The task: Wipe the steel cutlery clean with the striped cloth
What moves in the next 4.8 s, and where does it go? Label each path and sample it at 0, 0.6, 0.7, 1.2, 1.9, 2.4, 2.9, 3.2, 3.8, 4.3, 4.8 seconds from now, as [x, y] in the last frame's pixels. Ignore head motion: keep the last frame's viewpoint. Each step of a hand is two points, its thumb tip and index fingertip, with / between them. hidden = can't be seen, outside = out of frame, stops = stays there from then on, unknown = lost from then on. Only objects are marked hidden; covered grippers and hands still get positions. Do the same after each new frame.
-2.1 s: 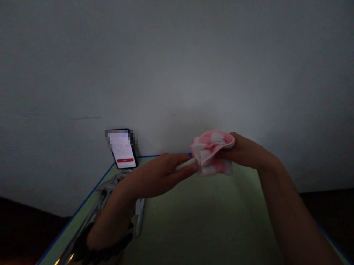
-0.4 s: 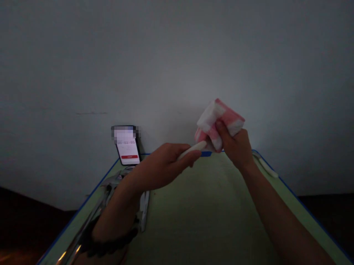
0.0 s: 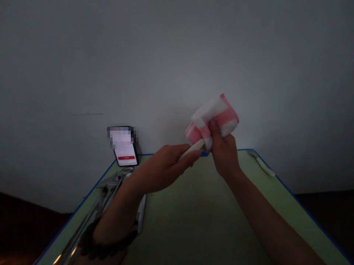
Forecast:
pink and white striped cloth: [213, 122] [212, 123] [212, 123] [211, 124] [210, 126] [205, 129] [218, 151] [214, 156] [206, 128] [218, 121] [210, 128]
white-handled steel fork: [198, 146] [198, 146] [197, 145] [198, 147] [198, 148] [196, 150] [200, 165] [190, 160] [195, 145] [184, 137] [185, 138]
left hand: [199, 155]/[190, 170] [201, 155]/[192, 170] [200, 154]/[192, 168] [201, 155]/[191, 170] [201, 158]/[192, 171] [201, 155]/[191, 172] [205, 175]/[188, 188] [192, 162]/[184, 176] [197, 151]/[186, 170] [177, 148]/[165, 164] [185, 146]/[175, 162]
right hand: [215, 125]/[210, 143] [219, 122]/[206, 134] [218, 122]/[207, 136] [216, 122]/[208, 137] [214, 124]/[206, 137] [205, 131]/[202, 140] [221, 151]/[215, 151] [215, 161]/[207, 162] [209, 128]/[202, 138] [220, 119]/[212, 116] [212, 130]/[211, 121]

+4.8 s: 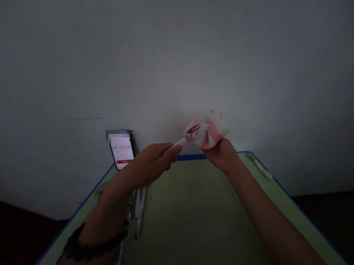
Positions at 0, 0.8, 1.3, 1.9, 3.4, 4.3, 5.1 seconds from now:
pink and white striped cloth: [207, 131] [195, 138] [199, 140] [194, 146] [198, 149] [190, 161] [196, 181]
white-handled steel fork: [183, 141] [188, 156] [185, 158] hidden [179, 169] [185, 162] hidden
left hand: [183, 149]/[173, 165] [188, 164]/[176, 182] [188, 162]/[182, 179] [189, 162]/[183, 177] [177, 157]/[177, 162] [178, 152]/[179, 153] [188, 157]/[182, 170]
right hand: [209, 133]/[208, 125] [201, 137]/[199, 149] [201, 137]/[201, 148] [194, 150]/[197, 154] [207, 140]/[204, 143] [193, 155]/[186, 156] [186, 167]/[187, 172]

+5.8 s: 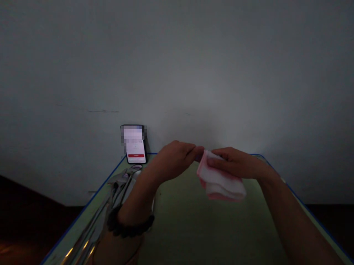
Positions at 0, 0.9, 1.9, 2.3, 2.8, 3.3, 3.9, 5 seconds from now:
pink and white striped cloth: [220, 179] [207, 178] [233, 181] [246, 183] [232, 187] [237, 184] [231, 191] [220, 184]
white-handled steel fork: hidden [191, 157] [204, 157] [208, 158] [203, 165] [207, 163] [203, 164] [199, 168]
left hand: [202, 151]/[197, 161] [198, 148]/[186, 167] [202, 155]/[201, 154] [194, 155]/[192, 156] [197, 162]/[198, 164] [198, 164]/[199, 170] [211, 167]/[200, 182] [201, 165]/[192, 181]
right hand: [209, 164]/[210, 170] [200, 165]/[202, 165] [217, 163]/[218, 171] [228, 164]/[223, 171] [215, 171]/[218, 177] [222, 166]/[221, 173] [214, 175]/[218, 179] [209, 174]/[207, 172]

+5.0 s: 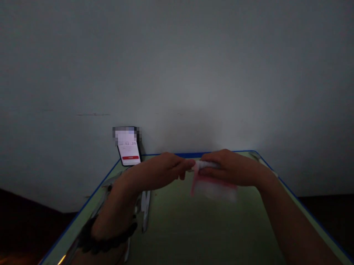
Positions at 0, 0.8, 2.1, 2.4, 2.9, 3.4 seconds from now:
pink and white striped cloth: [214, 183] [225, 180] [216, 182] [214, 179] [212, 179] [206, 179]
white-handled steel fork: [193, 168] [195, 160] [196, 157] [193, 155] hidden hidden
left hand: [195, 164]/[186, 181] [187, 155]/[187, 161] [193, 151]/[192, 157] [188, 151]/[183, 161] [197, 153]/[189, 169] [198, 156]/[192, 165]
right hand: [203, 173]/[201, 172] [214, 166]/[212, 169] [206, 168]/[212, 173] [206, 167]/[212, 172] [204, 164]/[208, 170] [199, 162]/[204, 170]

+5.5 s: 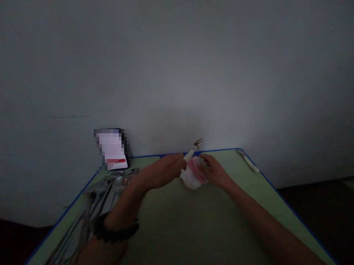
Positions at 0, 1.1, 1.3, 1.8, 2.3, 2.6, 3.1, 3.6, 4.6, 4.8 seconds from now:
white-handled steel fork: [190, 153] [248, 151] [249, 152] [248, 158] [250, 155] [248, 153] [250, 156] stops
left hand: [188, 161]/[184, 172] [236, 177]/[237, 178] stops

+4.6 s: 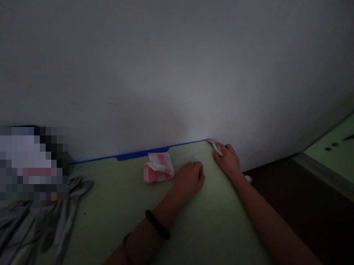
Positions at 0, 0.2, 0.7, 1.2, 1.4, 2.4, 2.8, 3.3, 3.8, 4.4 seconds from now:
white-handled steel fork: [217, 148] [216, 148] [217, 146] [217, 147] [219, 148] [219, 147] [209, 152] [209, 153] [207, 151] [211, 152]
right hand: [216, 152]/[217, 143] [216, 152]/[217, 145] [218, 150]/[219, 144] [217, 150]/[219, 146] [217, 151]/[219, 146] [218, 150]/[216, 144] [209, 156]/[207, 150] [218, 150]/[218, 146] [210, 156]/[208, 150] [212, 156]/[211, 151]

